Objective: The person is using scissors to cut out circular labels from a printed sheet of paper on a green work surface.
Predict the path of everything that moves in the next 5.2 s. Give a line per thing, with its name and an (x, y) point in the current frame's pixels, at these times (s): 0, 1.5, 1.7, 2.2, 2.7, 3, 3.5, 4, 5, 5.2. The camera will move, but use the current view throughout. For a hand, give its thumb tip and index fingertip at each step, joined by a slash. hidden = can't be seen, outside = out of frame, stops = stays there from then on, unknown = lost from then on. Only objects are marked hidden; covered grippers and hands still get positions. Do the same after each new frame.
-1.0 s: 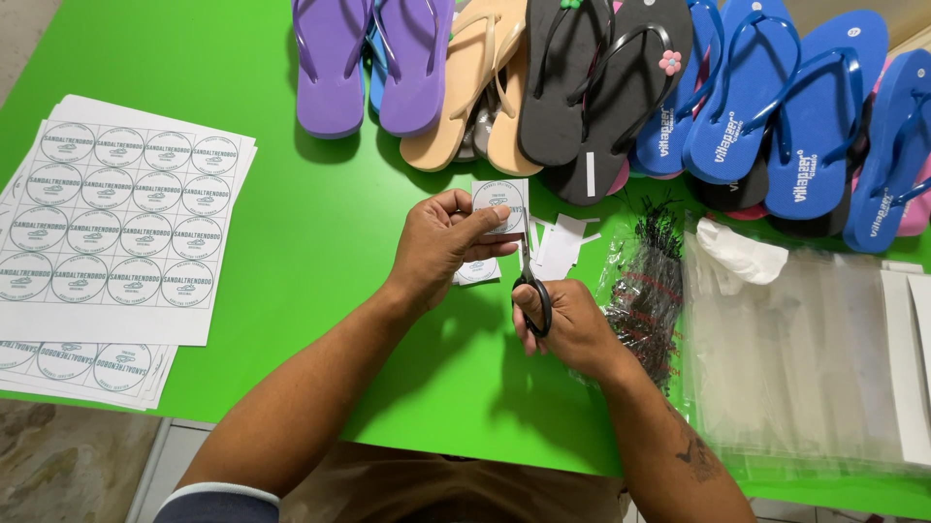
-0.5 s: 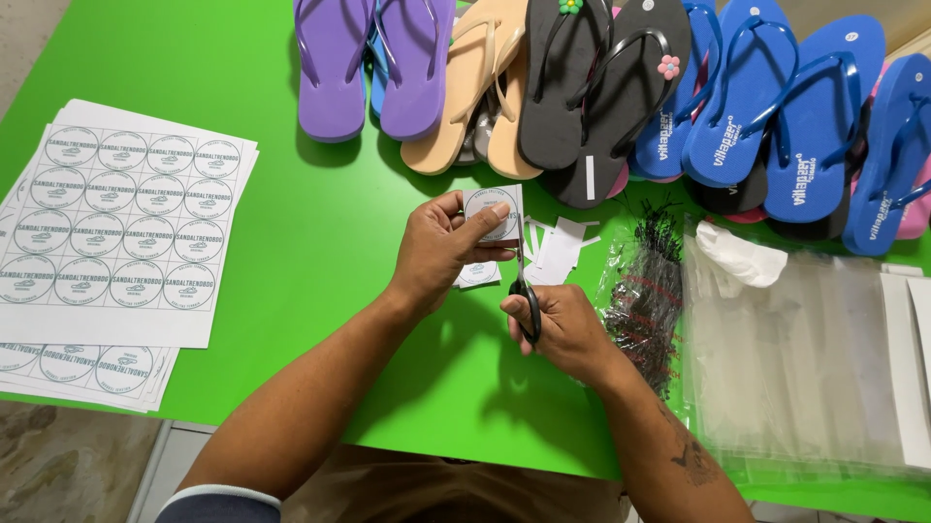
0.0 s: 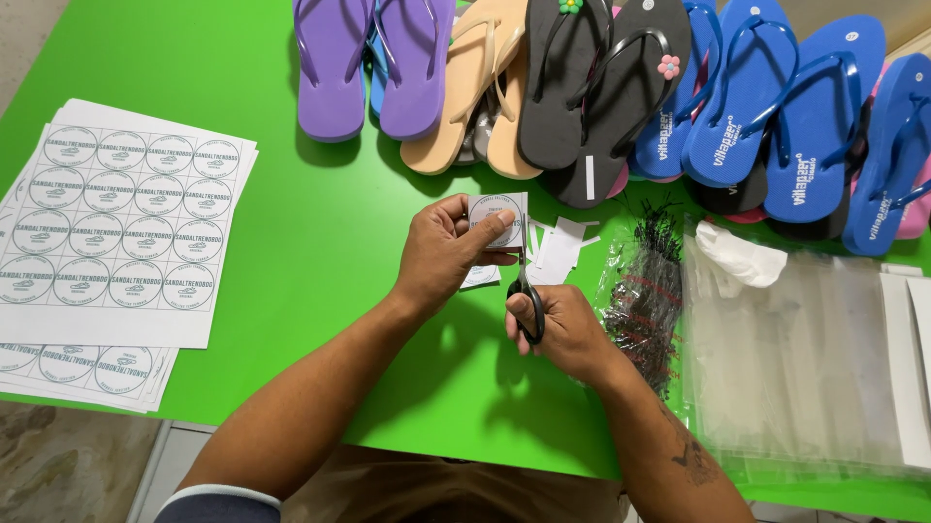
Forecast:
black-handled scissors: (524, 285) (527, 284) (527, 284) (526, 282) (526, 281) (524, 279) (528, 275) (529, 275) (527, 271) (541, 265)
square paper label with round logo: (498, 219) (501, 229) (501, 228) (500, 228) (498, 229) (496, 230) stops
right hand: (506, 292)/(511, 338) (507, 292)/(514, 337) (507, 292)/(513, 337) (507, 290)/(515, 337) (504, 288)/(514, 336) (503, 290)/(512, 338) (511, 286)/(511, 335) (509, 286)/(514, 335) (505, 281)/(515, 334) (523, 260)/(518, 318)

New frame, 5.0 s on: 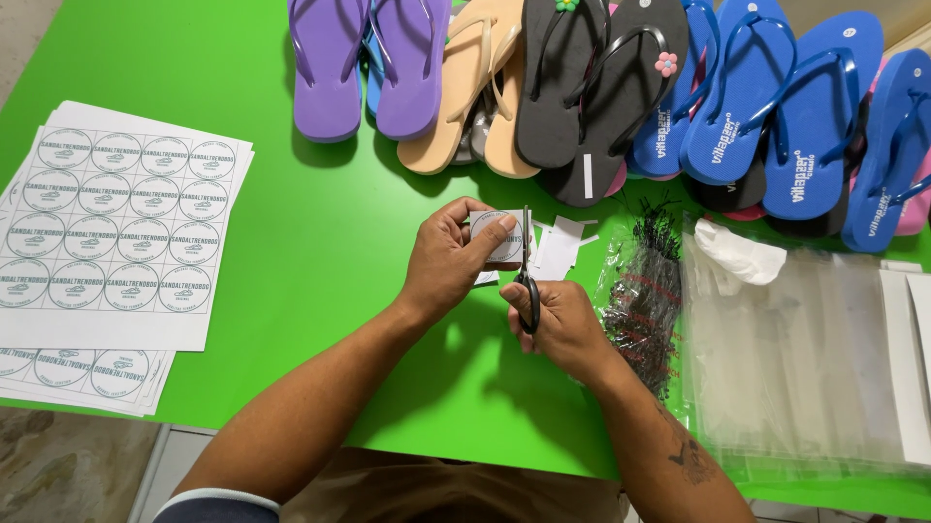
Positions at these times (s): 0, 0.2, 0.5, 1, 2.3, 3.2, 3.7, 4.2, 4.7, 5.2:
black-handled scissors: (525, 270) (538, 265) (578, 253) (619, 255) (557, 256) (540, 263) (563, 245) (528, 259) (520, 259) (530, 261)
square paper label with round logo: (496, 237) (495, 237) (506, 234) (528, 257) (482, 267) (477, 275) (464, 231) (467, 230) (461, 242) (467, 230)
small stack of cut labels: (484, 276) (484, 276) (484, 276) (484, 276) (484, 276) (479, 279) (471, 244) (475, 244) (469, 251) (466, 241)
left hand: (511, 220)/(507, 223) (507, 221)/(501, 226) (514, 220)/(509, 222) (526, 260)/(521, 244) (474, 283)/(448, 235) (469, 299)/(468, 257) (453, 247)/(455, 225) (462, 252)/(463, 218) (461, 273)/(452, 217) (464, 256)/(461, 205)
right hand: (502, 281)/(513, 334) (520, 260)/(516, 318) (530, 254)/(526, 280) (547, 252)/(552, 256) (510, 268)/(512, 275) (502, 279)/(503, 268) (531, 258)/(540, 290) (526, 292)/(549, 296) (515, 286)/(547, 294) (521, 285)/(550, 298)

